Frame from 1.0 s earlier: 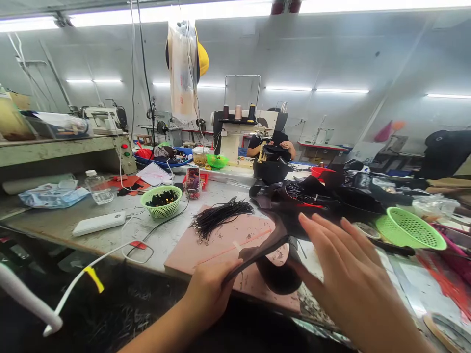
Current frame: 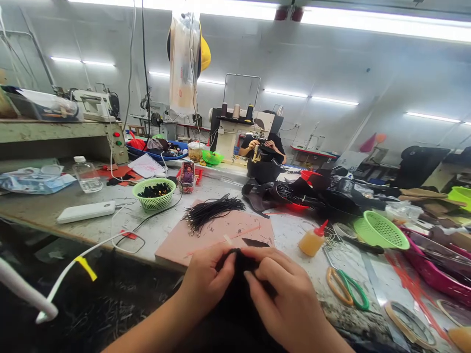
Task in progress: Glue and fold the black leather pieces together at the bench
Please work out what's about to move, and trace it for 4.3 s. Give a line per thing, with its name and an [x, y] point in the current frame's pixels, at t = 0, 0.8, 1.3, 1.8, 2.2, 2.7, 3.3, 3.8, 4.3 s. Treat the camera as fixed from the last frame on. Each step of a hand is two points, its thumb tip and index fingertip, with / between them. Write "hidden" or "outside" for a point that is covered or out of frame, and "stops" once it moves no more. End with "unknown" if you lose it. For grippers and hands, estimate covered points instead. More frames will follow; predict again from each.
black leather piece: [237, 304] [235, 308] [236, 309] [227, 313] [261, 287] [258, 292] [255, 297] [253, 297] [249, 296]
left hand: [233, 255]/[240, 264] [232, 255]/[238, 272] [236, 258]/[245, 265] [255, 262]/[249, 254] [231, 257]/[237, 240] [240, 249]/[248, 235] [242, 248]/[249, 241] [246, 251]/[258, 248] [241, 250]/[251, 250]
right hand: [256, 273]/[258, 292] [251, 276]/[247, 291] [249, 270]/[240, 273] [244, 319]/[248, 322] [254, 249]/[260, 256] [253, 258]/[255, 260] [251, 243]/[258, 250] [252, 243]/[260, 253] [250, 246]/[254, 253]

